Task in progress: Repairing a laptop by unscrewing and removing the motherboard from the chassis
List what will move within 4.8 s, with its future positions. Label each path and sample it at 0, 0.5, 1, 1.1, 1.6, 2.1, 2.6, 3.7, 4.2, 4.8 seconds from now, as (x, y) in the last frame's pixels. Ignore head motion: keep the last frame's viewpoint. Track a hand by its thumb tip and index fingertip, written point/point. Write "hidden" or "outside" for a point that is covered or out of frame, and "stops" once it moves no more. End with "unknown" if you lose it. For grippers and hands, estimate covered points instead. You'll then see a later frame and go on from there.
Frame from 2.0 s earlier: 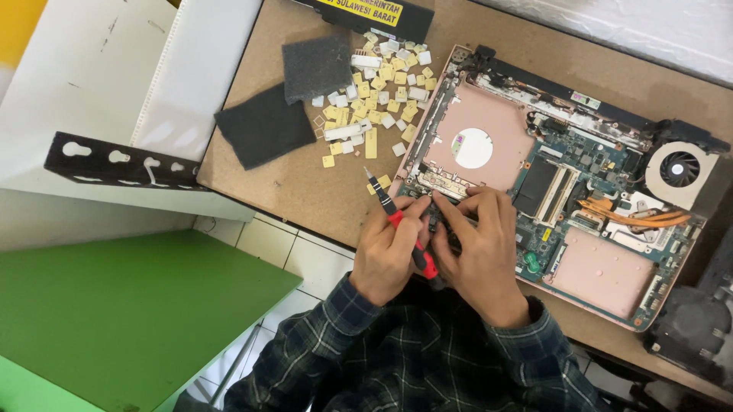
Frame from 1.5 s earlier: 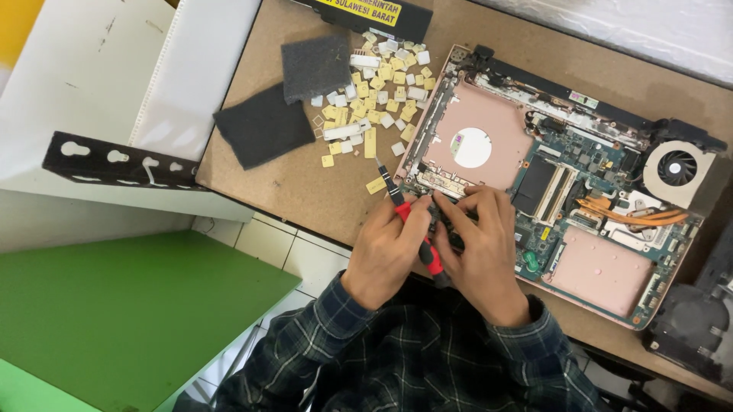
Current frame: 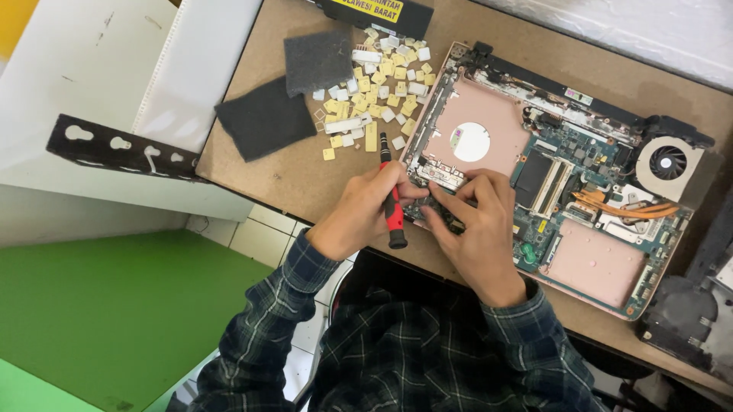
red and black screwdriver: (391, 191) (391, 192) (387, 195) (390, 198) (392, 177) (375, 161) (369, 160) stops
left hand: (422, 201)/(414, 194) (421, 200)/(412, 195) (419, 196)/(403, 198) (419, 197)/(405, 200) (403, 194)/(402, 174) (403, 194)/(385, 161) (420, 199)/(379, 162) stops

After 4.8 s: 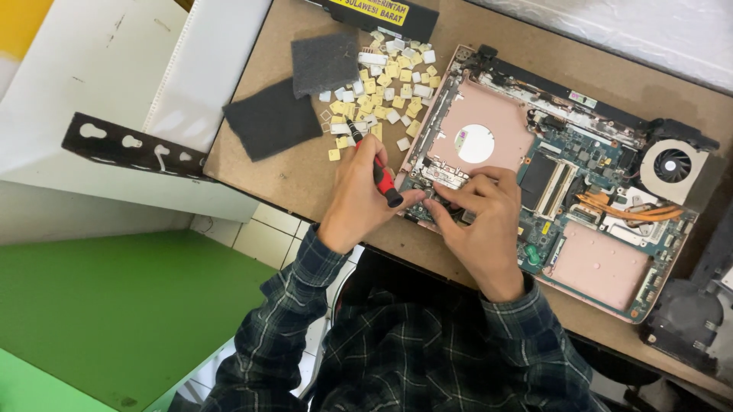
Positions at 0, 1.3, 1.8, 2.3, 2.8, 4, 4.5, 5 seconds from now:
red and black screwdriver: (371, 161) (407, 213) (406, 220) (400, 214) (391, 210) (390, 213) (295, 228) (313, 177)
left hand: (424, 200)/(384, 166) (412, 220)/(412, 223) (417, 222)/(418, 223) (422, 209)/(405, 219) (424, 206)/(401, 218) (421, 209)/(404, 220) (282, 243)/(308, 170) (333, 172)/(327, 158)
right hand: (429, 199)/(436, 184) (428, 203)/(432, 193) (416, 236)/(434, 198) (424, 222)/(432, 198) (424, 222)/(430, 197) (426, 227)/(425, 195) stops

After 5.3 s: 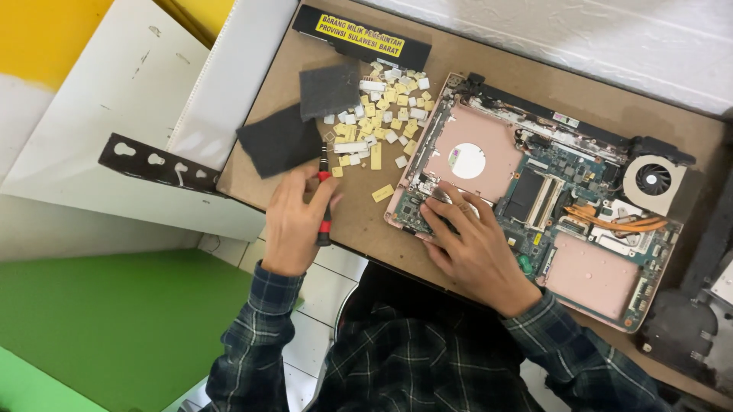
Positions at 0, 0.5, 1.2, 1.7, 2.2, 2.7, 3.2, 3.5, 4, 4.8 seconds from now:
red and black screwdriver: (324, 192) (310, 188) (317, 191) (330, 187) stops
left hand: (335, 192)/(331, 186) (307, 183)/(316, 180) (366, 238)/(360, 227) (369, 223)/(364, 223) (406, 224)/(411, 219) (410, 215)/(414, 217) (416, 226)/(403, 202) (417, 229)/(410, 211) (382, 207)/(382, 201) (411, 223)/(420, 221)
right hand: (421, 237)/(422, 211) (424, 238)/(421, 213) (422, 236)/(420, 213) (424, 236)/(425, 215) (425, 236)/(424, 213) (426, 233)/(422, 212) (425, 235)/(427, 214) (425, 235)/(427, 216) (426, 237)/(432, 222) (425, 234)/(431, 221)

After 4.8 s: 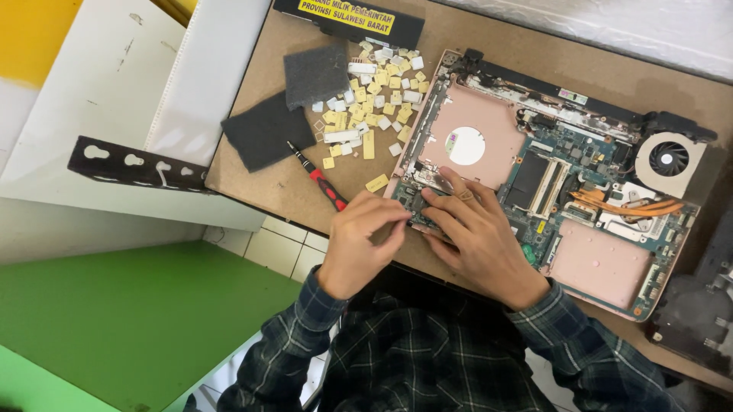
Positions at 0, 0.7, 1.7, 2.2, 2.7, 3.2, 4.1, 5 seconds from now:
left hand: (404, 219)/(412, 217) (403, 212)/(410, 186) (404, 219)/(410, 195) (406, 219)/(410, 196) (413, 207)/(434, 193) (430, 228)/(457, 206) (417, 227)/(414, 216) (417, 235)/(418, 226)

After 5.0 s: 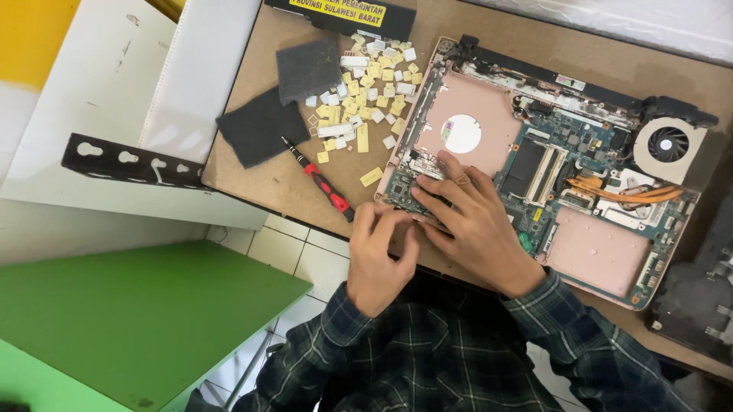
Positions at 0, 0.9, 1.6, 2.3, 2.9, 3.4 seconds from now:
pink laptop chassis with motherboard: (537, 171) (537, 171) (537, 171) (536, 171) (557, 161) (533, 171)
left hand: (410, 226)/(411, 217) (411, 227)/(414, 216) (412, 200)/(411, 190) (411, 203)/(405, 192) (402, 200)/(397, 192) (394, 199)/(387, 197)
right hand: (420, 219)/(414, 193) (422, 221)/(415, 194) (505, 138)/(522, 104) (525, 86)/(560, 79) (574, 43)/(642, 50) (541, 110)/(639, 118)

